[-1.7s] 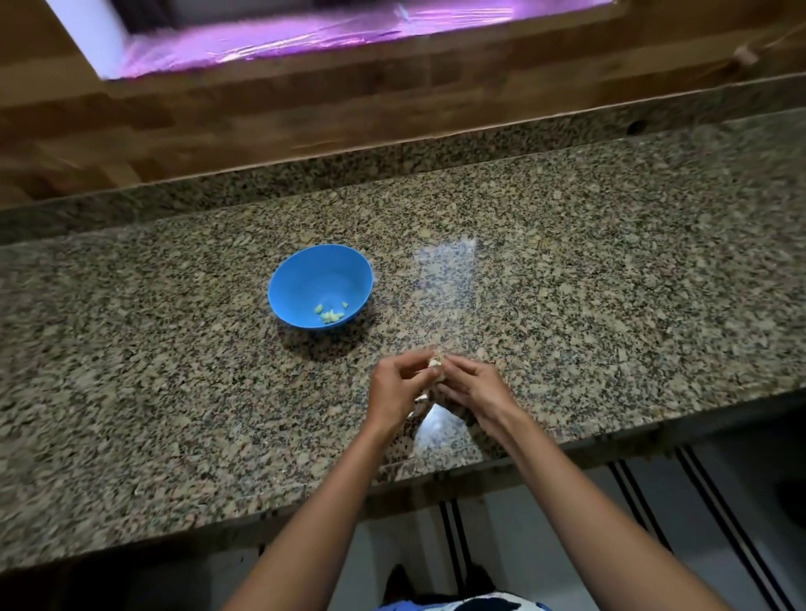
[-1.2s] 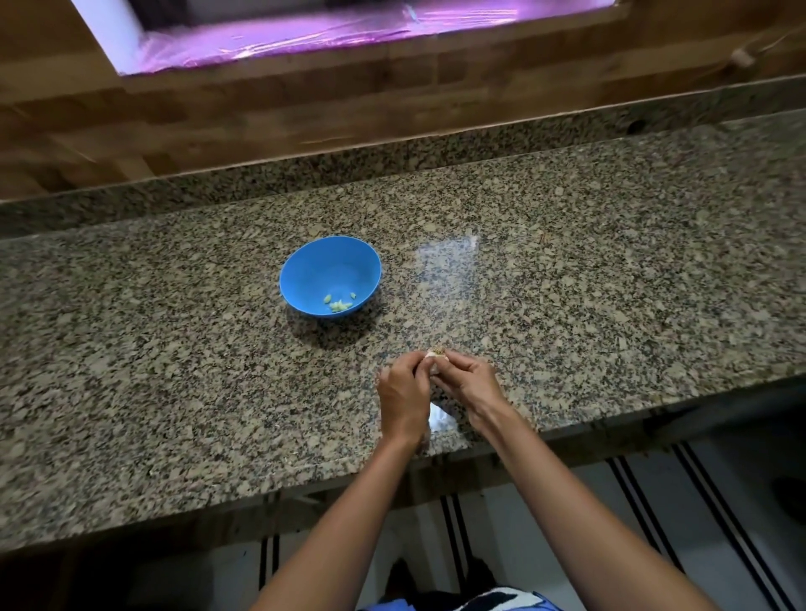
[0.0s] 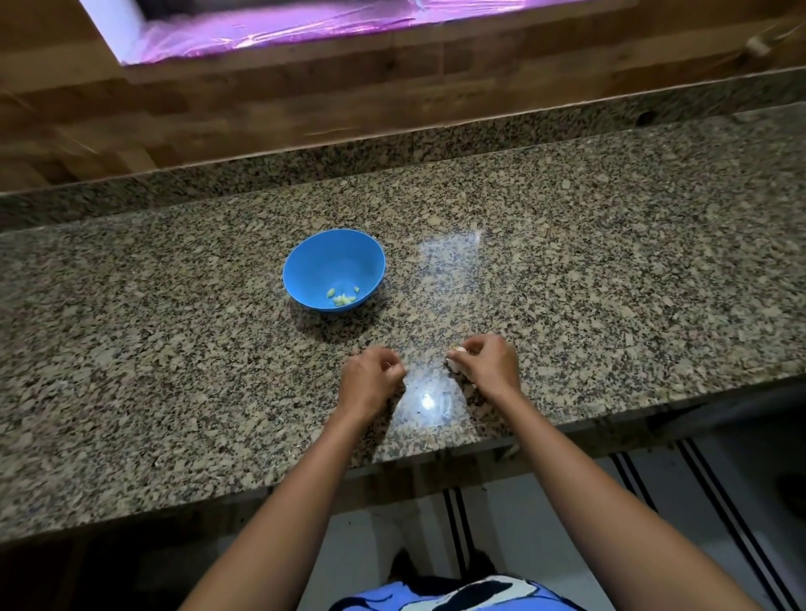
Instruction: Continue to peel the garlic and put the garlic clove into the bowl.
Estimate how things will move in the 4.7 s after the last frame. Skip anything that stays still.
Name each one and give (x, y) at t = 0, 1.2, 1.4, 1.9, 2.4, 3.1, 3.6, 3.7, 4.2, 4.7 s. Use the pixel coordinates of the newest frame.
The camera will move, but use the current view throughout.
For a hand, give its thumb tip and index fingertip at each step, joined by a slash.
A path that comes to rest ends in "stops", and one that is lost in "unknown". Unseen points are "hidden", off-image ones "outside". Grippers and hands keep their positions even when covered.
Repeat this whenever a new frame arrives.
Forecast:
garlic clove: hidden hidden (395, 379) (400, 372) (401, 357) (391, 357) (398, 374) (400, 374) (396, 365) (394, 366)
left hand: (402, 366)/(404, 365) (396, 388)/(393, 391) (394, 383)/(394, 381) (395, 372)/(397, 369) (396, 351)/(388, 368) (380, 356)/(386, 368) (390, 375)/(395, 380) (392, 377)/(394, 382) (392, 369)/(389, 373) (388, 370)/(388, 374)
right hand: (450, 350)/(457, 349) (420, 380)/(414, 381) (409, 383)/(397, 372) (400, 377)/(396, 385) (403, 357)/(397, 361) (392, 359)/(384, 367) (404, 374)/(403, 389) (404, 374)/(402, 388) (402, 368)/(396, 375) (398, 372)/(390, 376)

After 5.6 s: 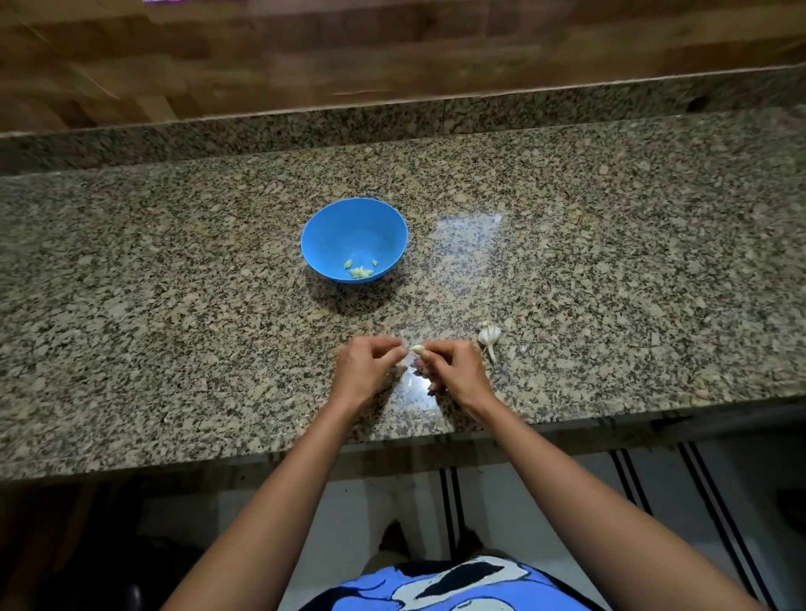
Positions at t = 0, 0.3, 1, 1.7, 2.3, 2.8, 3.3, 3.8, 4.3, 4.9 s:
garlic clove: (417, 349) (415, 346) (402, 352) (406, 355) (410, 344) (401, 339) (408, 345) (343, 343) (344, 351) (344, 351)
left hand: (403, 350)/(399, 340) (403, 350)/(392, 346) (398, 359)/(397, 343) (402, 356)/(404, 342) (409, 354)/(408, 333) (400, 349)/(404, 336) (410, 355)/(410, 342) (339, 349)/(340, 336) (418, 393)/(431, 363) (426, 374)/(424, 344)
right hand: (422, 354)/(415, 349) (418, 352)/(414, 347) (422, 345)/(426, 357) (412, 357)/(406, 355) (415, 345)/(411, 343) (421, 335)/(418, 346) (404, 344)/(406, 346) (441, 344)/(433, 341) (449, 354)/(445, 355) (427, 372)/(424, 374)

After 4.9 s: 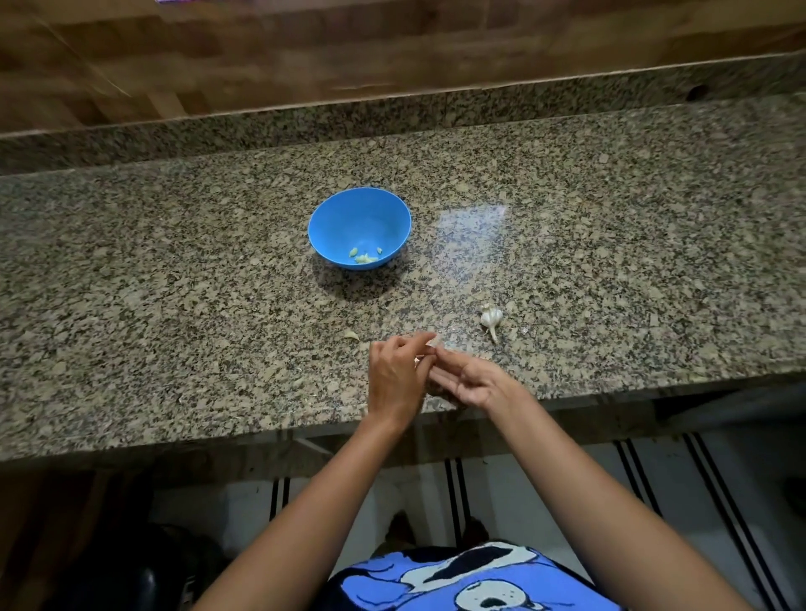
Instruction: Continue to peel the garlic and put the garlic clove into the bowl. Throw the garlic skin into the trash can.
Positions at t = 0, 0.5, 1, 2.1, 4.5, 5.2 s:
garlic skin pieces: (421, 359) (498, 343) (521, 352) (600, 375) outside outside
left hand: (430, 354)/(428, 326) (459, 362)/(441, 320) (420, 386)/(436, 366) (504, 375)/(506, 378) outside outside
right hand: (431, 352)/(428, 354) (495, 345)/(495, 342) (515, 348)/(517, 346) (567, 365)/(565, 362) (96, 594)/(95, 600) (87, 606)/(85, 607)

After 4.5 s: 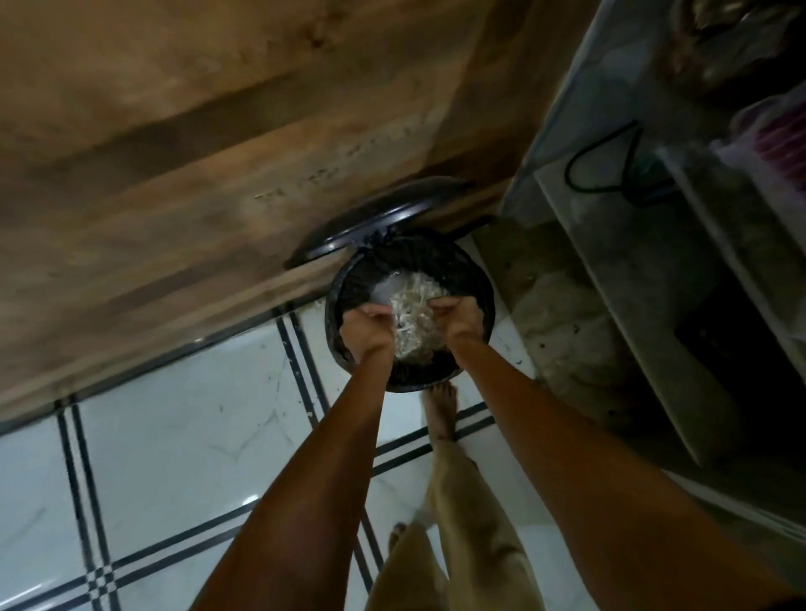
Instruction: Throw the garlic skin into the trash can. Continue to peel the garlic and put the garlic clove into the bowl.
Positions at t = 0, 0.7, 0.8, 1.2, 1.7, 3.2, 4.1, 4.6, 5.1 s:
garlic skin pieces: (436, 311) (416, 311) hidden hidden hidden hidden hidden hidden hidden
left hand: (387, 318)/(388, 314) (400, 319)/(414, 305) (399, 320)/(409, 307) (435, 351)/(450, 337) unknown
right hand: (442, 312)/(430, 310) (429, 312)/(421, 304) (426, 310)/(425, 309) (498, 368)/(486, 357) unknown

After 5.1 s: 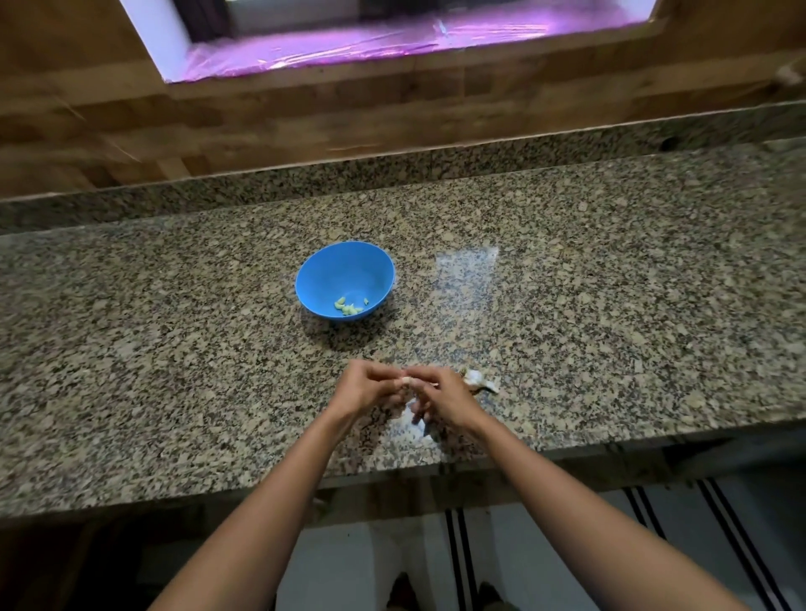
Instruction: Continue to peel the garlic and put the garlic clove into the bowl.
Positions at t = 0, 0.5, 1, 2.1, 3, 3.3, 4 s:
garlic clove: (407, 380) (412, 371) (407, 378) (389, 357) (402, 369) (402, 369) (389, 364)
left hand: (399, 386)/(404, 379) (369, 393)/(389, 361) (406, 372)/(405, 387) (390, 362)/(392, 356) (399, 368)/(400, 361) (398, 376)/(399, 367) (388, 373)/(382, 360)
right hand: (407, 382)/(398, 374) (413, 376)/(409, 382) (403, 379)/(404, 382) (412, 374)/(411, 386) (413, 376)/(404, 378) (408, 366)/(408, 385) (415, 366)/(408, 378)

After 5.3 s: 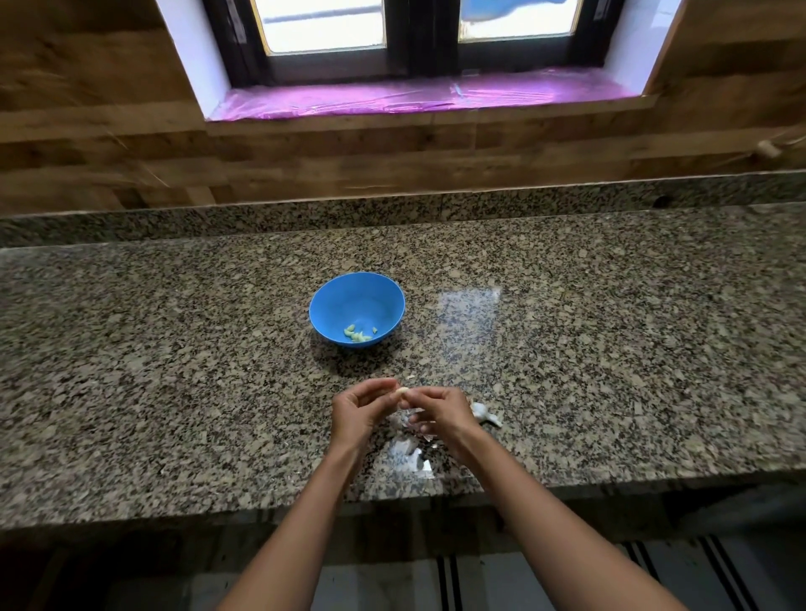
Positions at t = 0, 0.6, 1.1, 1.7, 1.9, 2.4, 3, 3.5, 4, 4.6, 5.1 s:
garlic clove: (402, 392) (404, 395) (402, 402) (407, 408) (405, 404) (390, 398) (382, 401) (341, 404) stops
garlic skin pieces: (418, 454) (418, 454) (418, 454) (418, 454) (418, 454) (418, 454) (418, 454) (418, 454) hidden hidden (363, 441)
left hand: (400, 398)/(396, 382) (400, 405)/(403, 395) (396, 412)/(399, 399) (404, 415)/(406, 405) (396, 410)/(399, 400) (385, 405)/(385, 397) (384, 402)/(386, 404) (335, 392)/(339, 380) (439, 426)/(436, 401) (400, 479)/(410, 464) (352, 420)/(351, 415)
right hand: (404, 395)/(398, 398) (415, 398)/(406, 404) (417, 406)/(414, 399) (401, 407)/(399, 408) (417, 404)/(408, 404) (421, 405)/(406, 396) (387, 400)/(385, 396) (444, 397)/(439, 392) (470, 416)/(460, 415) (468, 422)/(455, 421) (430, 425)/(421, 424)

